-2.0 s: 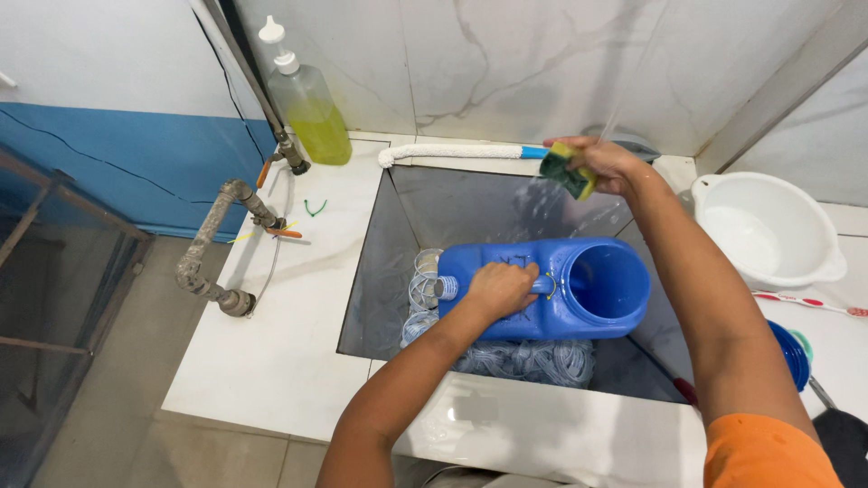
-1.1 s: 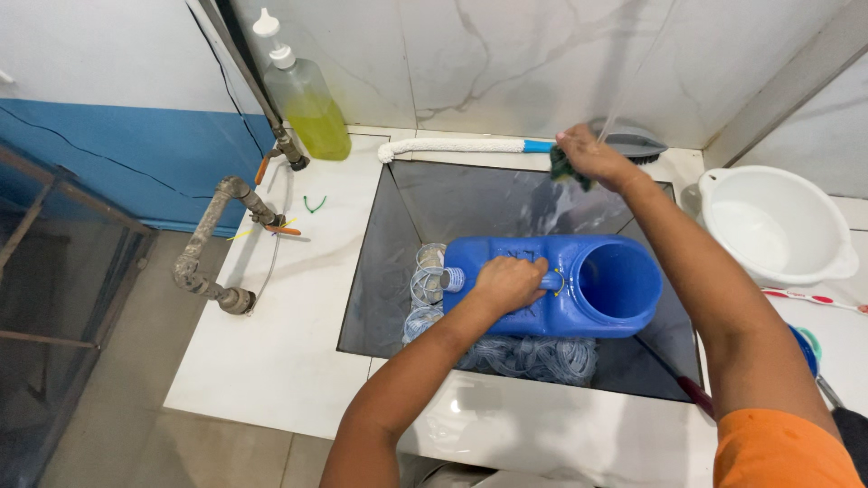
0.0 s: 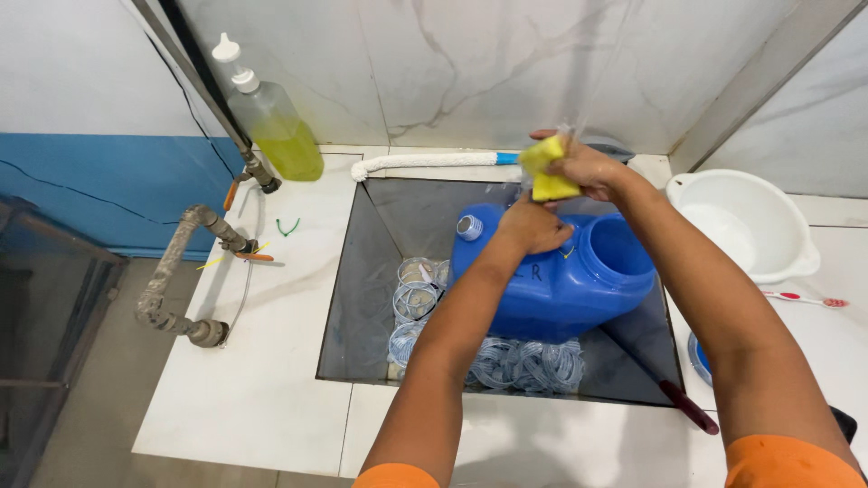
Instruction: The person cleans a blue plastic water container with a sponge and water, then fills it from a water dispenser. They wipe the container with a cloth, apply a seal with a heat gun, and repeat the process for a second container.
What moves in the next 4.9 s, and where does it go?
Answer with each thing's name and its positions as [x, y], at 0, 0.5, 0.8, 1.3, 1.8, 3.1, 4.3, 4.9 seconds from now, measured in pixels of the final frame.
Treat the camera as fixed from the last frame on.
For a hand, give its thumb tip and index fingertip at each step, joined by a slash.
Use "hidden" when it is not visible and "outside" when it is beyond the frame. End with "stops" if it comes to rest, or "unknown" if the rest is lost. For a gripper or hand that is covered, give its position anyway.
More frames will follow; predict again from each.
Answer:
blue plastic water container: [553, 275] [556, 274] [555, 274] [549, 286] [533, 334] [533, 315] [531, 313] [526, 320]
yellow and green sponge: [548, 169] [546, 176] [567, 196] [603, 231] [598, 375] hidden hidden hidden
left hand: [577, 231]/[562, 233] [586, 230]/[562, 205] [589, 223]/[568, 209] [550, 274]/[535, 270] [534, 347]/[530, 336] [526, 389]/[514, 394] [520, 376]/[508, 383] [511, 366]/[500, 375]
right hand: [545, 172]/[531, 150] [529, 144]/[538, 163] [522, 140]/[537, 170] [604, 231]/[602, 206] [578, 365]/[576, 366] [542, 268]/[524, 264] [536, 282]/[521, 276] [540, 282]/[527, 276]

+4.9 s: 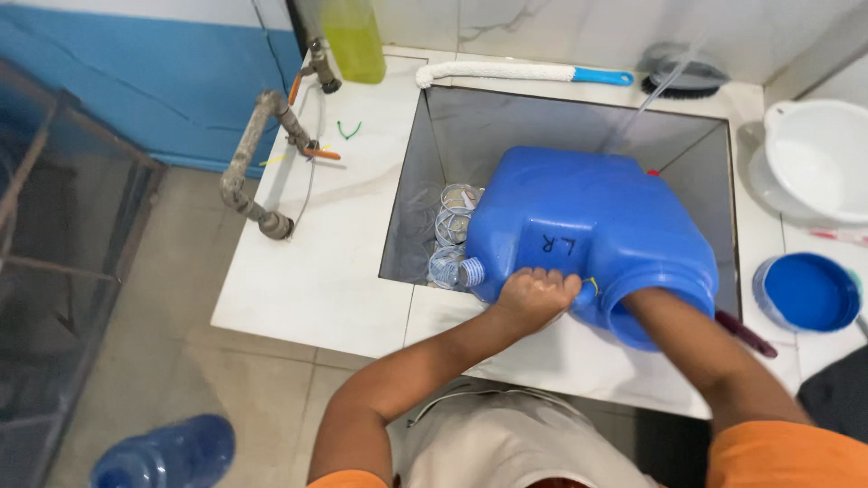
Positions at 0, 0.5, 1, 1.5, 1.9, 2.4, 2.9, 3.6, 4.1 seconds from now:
blue plastic water container: [591, 241] [574, 250] [560, 214] [564, 207] [576, 210] [555, 202] [633, 55] [615, 119] [595, 129]
yellow and green sponge: hidden [607, 290] [798, 231] [810, 249] stops
short orange valve lever: [323, 155] [323, 155] [323, 155] [323, 155] [323, 155] [323, 155] [323, 152] [306, 129] [299, 144]
left hand: [569, 285]/[557, 292] [548, 268]/[545, 267] [561, 197]/[539, 184] [571, 157]/[549, 157] [602, 136]/[575, 136] [407, 165]/[408, 167] [320, 138]/[311, 131] [281, 101]/[279, 96] [295, 119]/[274, 106]
right hand: [602, 210]/[589, 203] [615, 290]/[602, 284] [788, 257]/[784, 239] [608, 95]/[595, 105] [589, 141]/[594, 107] [563, 143]/[581, 100] [700, 89]/[683, 77] [615, 171]/[604, 162] [604, 179]/[595, 170]

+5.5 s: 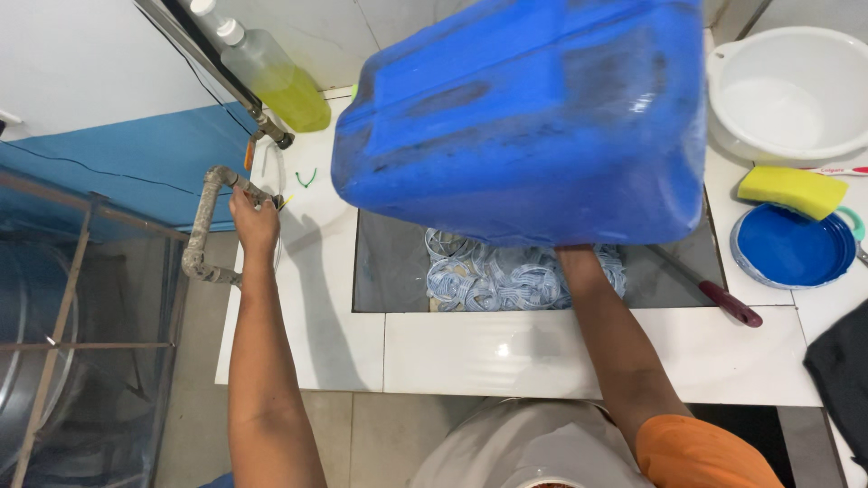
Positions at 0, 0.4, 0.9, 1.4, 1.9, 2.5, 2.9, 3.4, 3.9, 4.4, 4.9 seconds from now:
blue plastic water container: [529, 129] [523, 128] [534, 125] [539, 73] [577, 59] outside outside outside outside outside outside
round blue container cap: [793, 245] [793, 245] [793, 245] [793, 245] [793, 245] [793, 245] [793, 245] [793, 245] [793, 245] [793, 245] [797, 226]
short orange valve lever: [262, 205] [264, 204] [277, 205] [289, 206] stops
left hand: [268, 192]/[232, 174] [269, 194]/[232, 176] [308, 193]/[287, 177] [419, 128]/[429, 81] [494, 202]/[460, 136] [739, 258]/[703, 107] outside outside outside outside [814, 256]/[824, 241]
right hand: [557, 170]/[551, 162] [553, 172]/[547, 164] [543, 169]/[537, 162] [572, 144]/[564, 134] [684, 157]/[678, 142] outside outside unknown

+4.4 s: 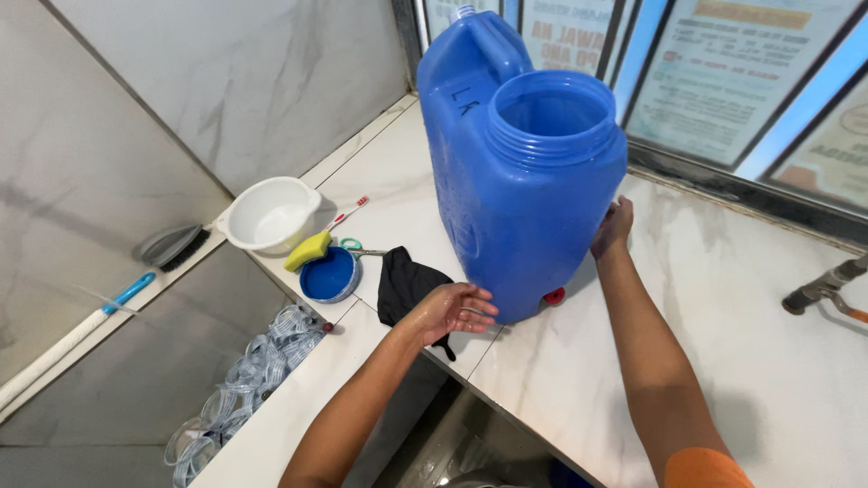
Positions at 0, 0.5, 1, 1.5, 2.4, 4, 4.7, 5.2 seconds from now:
round blue container cap: [330, 274] [326, 274] [306, 255] [145, 298] [202, 328] [715, 294] [712, 264] [697, 271]
orange dispenser valve lever: [613, 207] hidden hidden hidden hidden [576, 192] stops
left hand: [473, 282]/[490, 297] [365, 276]/[363, 266] [291, 242]/[304, 236] [156, 276]/[159, 271] [208, 311]/[197, 319] [665, 270]/[677, 268] [653, 247]/[666, 240] [649, 248]/[657, 244]
right hand: [609, 193]/[595, 191] [621, 214]/[613, 209] [425, 319]/[425, 314] [255, 325]/[252, 319] [317, 337]/[312, 329] outside outside outside

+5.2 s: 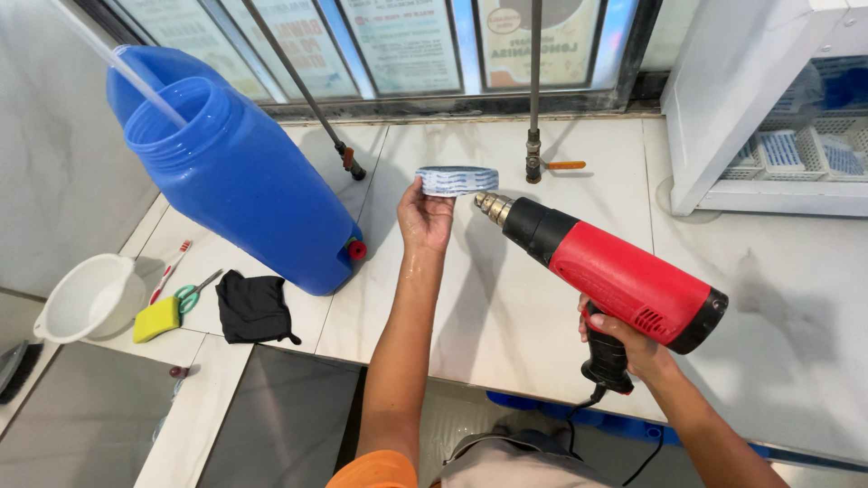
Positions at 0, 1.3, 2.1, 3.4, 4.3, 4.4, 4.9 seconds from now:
round blue container cap: [457, 180] [436, 161] [430, 187] [410, 230] stops
red and black heat gun: [613, 274] [605, 245] [565, 215] outside [553, 226] [527, 231] [494, 237]
small printed plastic seal: hidden hidden hidden hidden [404, 267] [383, 278] [350, 264]
left hand: [416, 178]/[423, 173] [474, 188]/[471, 177] [451, 231]/[456, 212] [761, 141]/[760, 138] [399, 261]/[389, 269] [381, 268]/[374, 279] [379, 273]/[368, 259]
right hand: [591, 319]/[585, 307] [587, 296]/[581, 282] [548, 258]/[542, 254] outside [563, 270]/[546, 262] [536, 273]/[521, 266] [498, 274]/[490, 269]

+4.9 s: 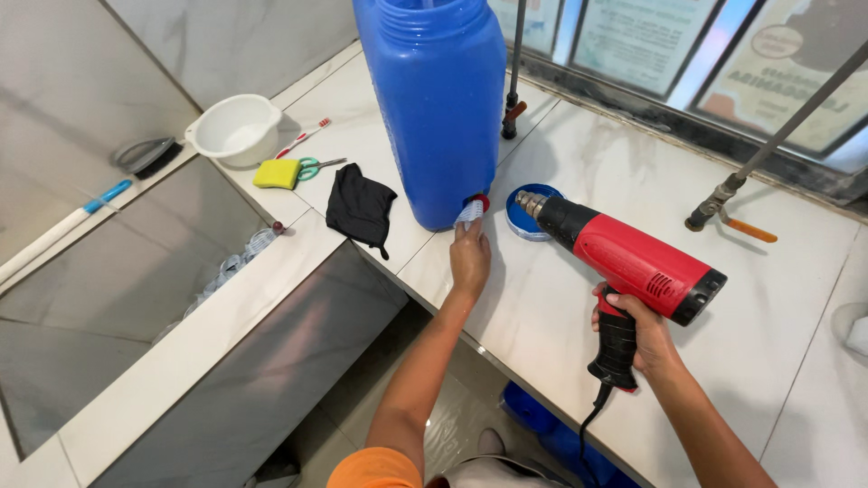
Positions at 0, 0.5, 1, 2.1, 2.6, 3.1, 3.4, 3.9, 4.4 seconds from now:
red and black heat gun: [627, 260] [629, 259] [612, 251] [580, 243] [569, 239] outside outside hidden hidden
left hand: [484, 234]/[480, 216] [490, 221]/[493, 217] [496, 234]/[497, 216] [484, 225]/[477, 205] [452, 261]/[453, 237] [555, 253]/[564, 231] [633, 250]/[650, 236] [426, 230]/[410, 217] [358, 201]/[350, 197]
right hand: [611, 298]/[602, 289] [612, 298]/[598, 281] [593, 286]/[589, 283] [566, 270]/[564, 272] [555, 264]/[550, 267] outside outside [736, 226]/[745, 192] [376, 208]/[387, 205]

